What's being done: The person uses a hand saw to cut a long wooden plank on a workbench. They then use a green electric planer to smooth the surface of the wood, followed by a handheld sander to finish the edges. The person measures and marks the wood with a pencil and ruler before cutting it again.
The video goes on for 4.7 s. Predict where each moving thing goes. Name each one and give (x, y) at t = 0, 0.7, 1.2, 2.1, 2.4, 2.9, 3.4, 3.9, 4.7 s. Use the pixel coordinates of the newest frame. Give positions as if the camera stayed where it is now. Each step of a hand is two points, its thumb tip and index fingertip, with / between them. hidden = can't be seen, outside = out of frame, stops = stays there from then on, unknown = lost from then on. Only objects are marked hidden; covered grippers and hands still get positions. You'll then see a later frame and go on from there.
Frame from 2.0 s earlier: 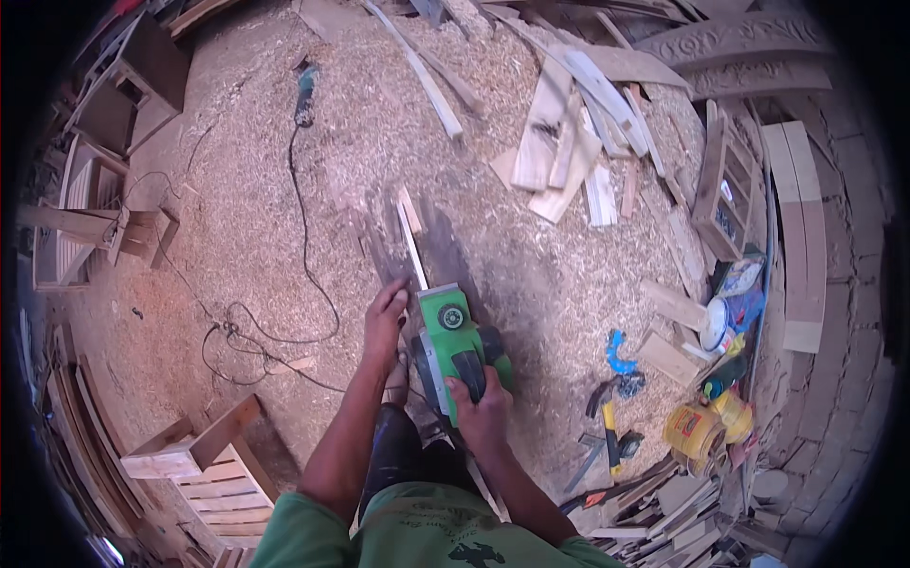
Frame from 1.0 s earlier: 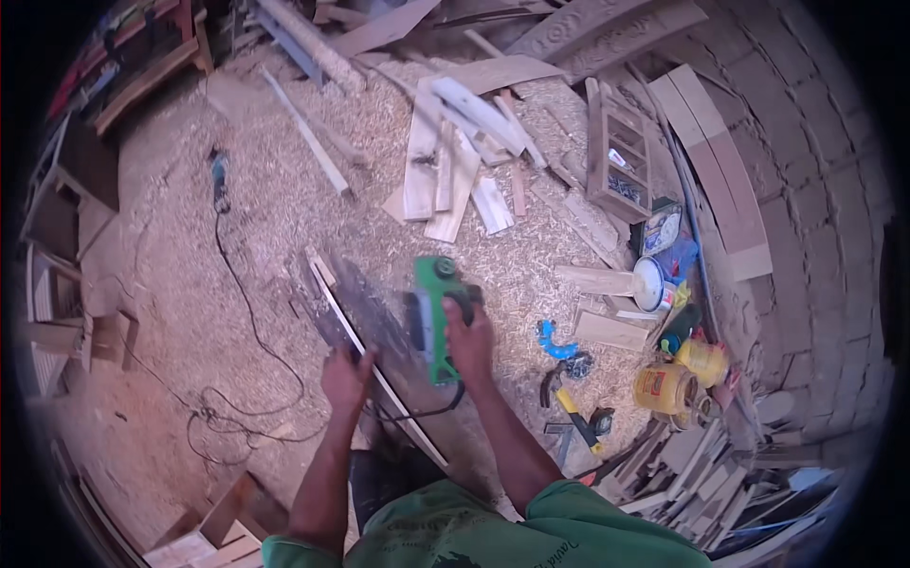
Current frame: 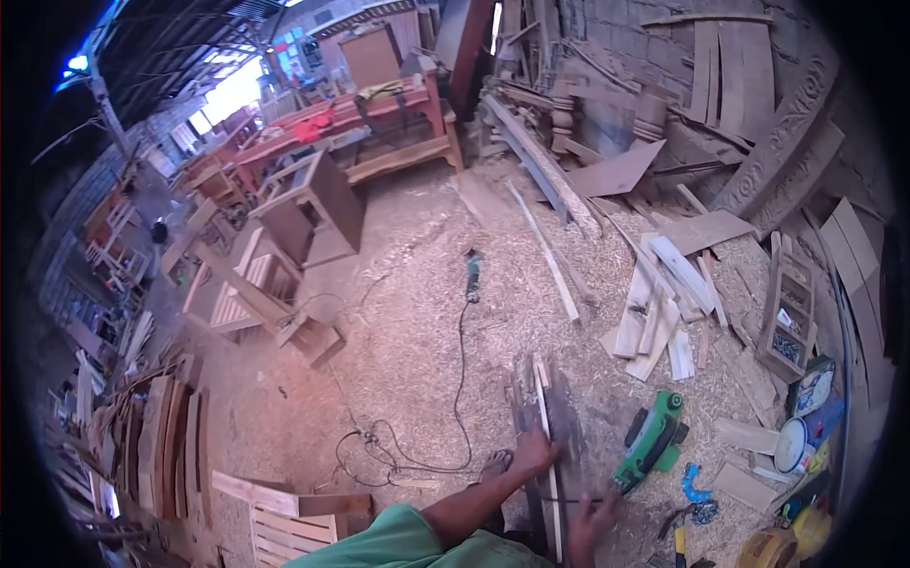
long thin wooden strip: (549, 461) outside stops
teal angle grinder sander: (472, 274) (465, 264) (460, 335) outside outside outside outside outside outside
left hand: (558, 442)/(541, 435) (467, 287)/(463, 298) (444, 321)/(447, 327) outside outside outside outside (595, 561)/(606, 558) (593, 555)/(596, 553)
right hand: (585, 500)/(606, 491) (544, 518)/(553, 513) (539, 557)/(557, 541) outside outside outside outside outside outside

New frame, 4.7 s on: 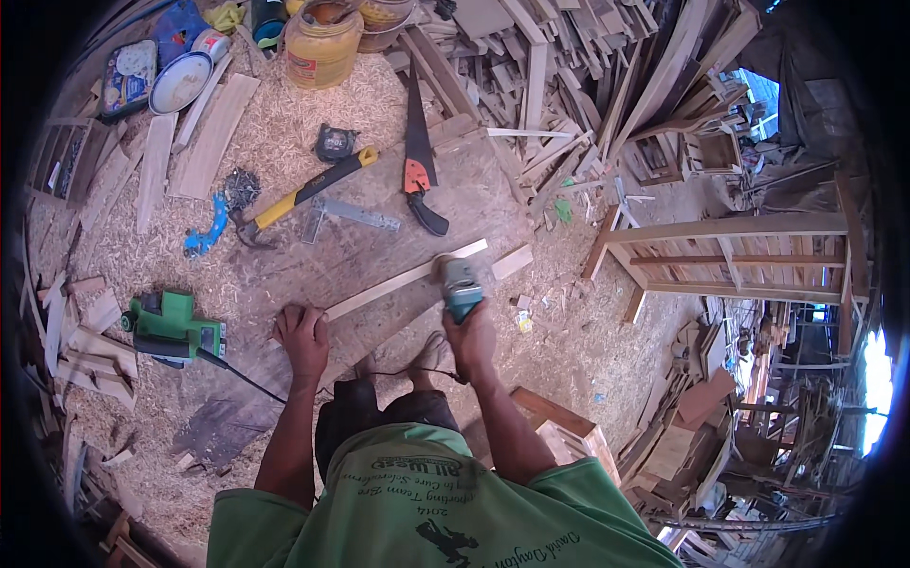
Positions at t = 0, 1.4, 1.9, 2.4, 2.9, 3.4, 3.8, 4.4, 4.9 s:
long thin wooden strip: (384, 288) (393, 281) (390, 285) (384, 287) (380, 284) (379, 288) (381, 283) (398, 291) (405, 289)
teal angle grinder sander: (461, 298) (390, 314) (500, 272) (487, 323) (390, 326) (443, 303) (489, 279) (497, 307) (406, 329)
right hand: (446, 312)/(474, 305) (385, 336)/(411, 318) (487, 277)/(511, 272) (470, 332)/(493, 320) (387, 351)/(413, 331) (433, 324)/(460, 310) (474, 289)/(502, 282) (480, 315)/(505, 308) (403, 349)/(427, 332)

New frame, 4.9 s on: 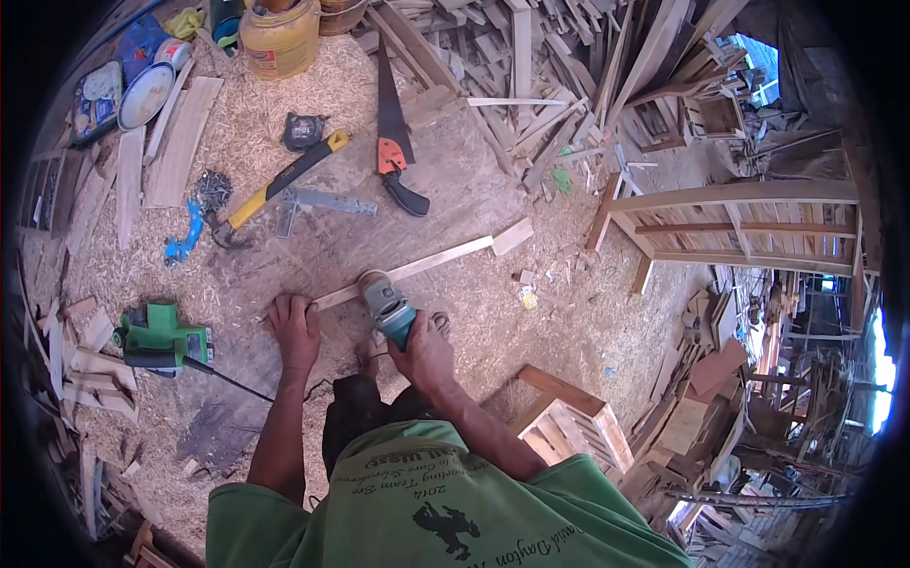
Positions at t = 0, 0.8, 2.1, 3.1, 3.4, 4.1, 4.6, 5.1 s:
long thin wooden strip: (391, 275) (380, 276) (380, 269) (324, 215) (344, 278) (361, 280) stops
teal angle grinder sander: (394, 318) (435, 292) (482, 254) (566, 314) (553, 332) (377, 325) (425, 294) (483, 257)
left hand: (313, 307)/(307, 303) (312, 309)/(309, 303) (305, 309)/(300, 304) (339, 269)/(325, 255) (363, 258)/(354, 250) (299, 340)/(286, 322) (305, 338)/(296, 323) (304, 339)/(295, 323)
right hand: (392, 339)/(417, 319) (422, 311)/(450, 298) (469, 272)/(492, 265) (558, 318)/(562, 316) (543, 334)/(547, 331) (376, 351)/(403, 325) (412, 315)/(440, 299) (463, 270)/(492, 260)

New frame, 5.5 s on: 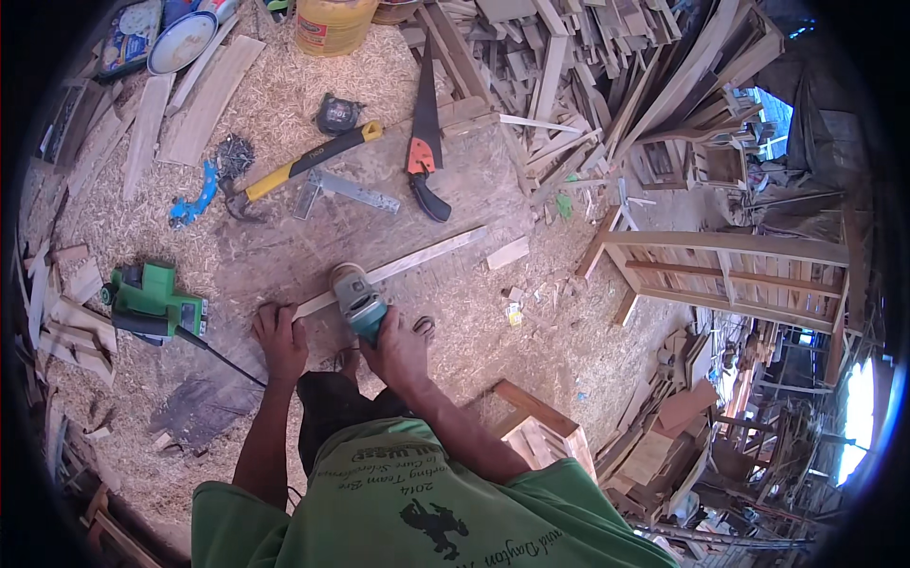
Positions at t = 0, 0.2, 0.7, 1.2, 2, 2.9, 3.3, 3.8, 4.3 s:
teal angle grinder sander: (365, 314) (420, 295) (493, 265) (368, 315) (482, 309) (438, 297) (498, 273) (519, 267) (433, 291)
right hand: (367, 336)/(395, 316) (409, 317)/(438, 302) (475, 275)/(502, 266) (370, 341)/(395, 312) (466, 318)/(491, 309) (426, 317)/(456, 303) (480, 283)/(508, 278) (501, 272)/(526, 269) (425, 309)/(452, 296)

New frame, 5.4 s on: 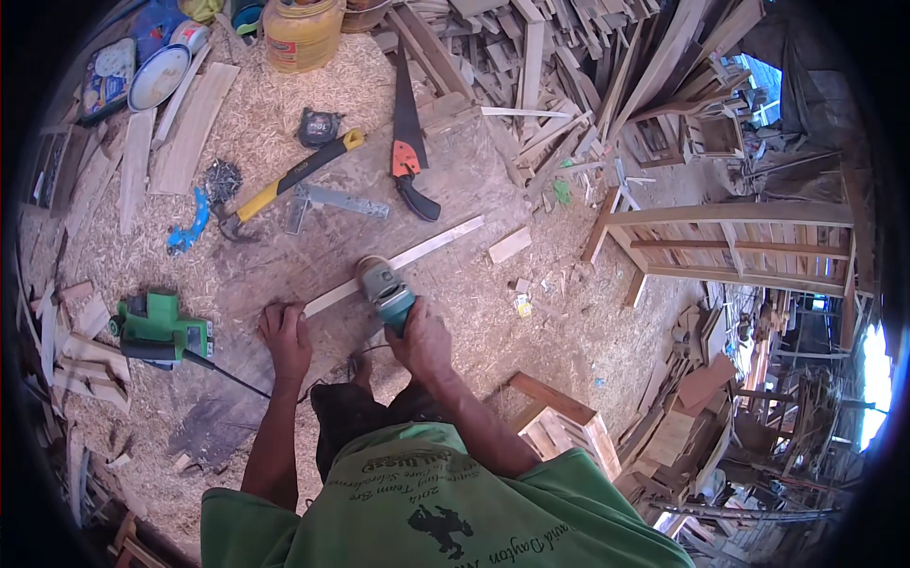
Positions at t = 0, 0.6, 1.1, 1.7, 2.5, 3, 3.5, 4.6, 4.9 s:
teal angle grinder sander: (392, 304) (498, 259) (409, 299) (517, 268) (365, 321) (448, 285) (516, 251) (564, 338) (583, 298)
left hand: (301, 318)/(301, 306) (303, 321)/(304, 308) (301, 319)/(298, 309) (310, 320)/(303, 304) (307, 314)/(300, 303) (302, 318)/(299, 303) (300, 319)/(296, 303) (374, 288)/(366, 261) (376, 294)/(369, 271)
right hand: (389, 328)/(417, 306) (481, 269)/(508, 262) (401, 322)/(429, 304) (499, 272)/(523, 269) (366, 347)/(391, 321) (438, 306)/(466, 292) (500, 260)/(525, 256) (575, 313)/(562, 313) (584, 274)/(574, 279)

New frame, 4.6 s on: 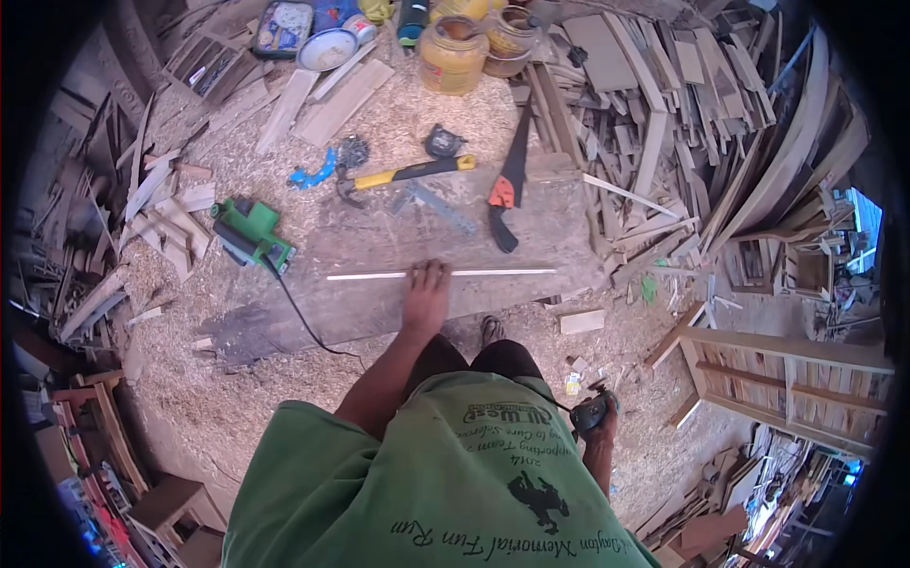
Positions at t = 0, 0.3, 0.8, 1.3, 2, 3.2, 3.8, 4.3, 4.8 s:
long thin wooden strip: (441, 274) (451, 282) (407, 377) (419, 446) (477, 453) (335, 428) (336, 382) (407, 333) (482, 335)
teal angle grinder sander: (590, 412) (623, 380) (572, 295) (449, 255) (458, 246) (383, 250) (371, 258) stops
yellow pencil: hidden hidden hidden hidden hidden hidden hidden (851, 309) (544, 309)
left hand: (442, 291)/(444, 266) (441, 297)/(443, 275) (415, 394)/(403, 384) (430, 446)/(418, 449) (488, 456)/(494, 441) (355, 450)/(364, 447) (347, 407)/(345, 402) (407, 359)/(398, 347) (482, 348)/(464, 335)
right hand: (612, 394)/(600, 390) (634, 360)/(623, 362) (575, 273)/(564, 282) (440, 236)/(440, 260) (445, 238)/(456, 254) (384, 275)/(394, 251) unknown

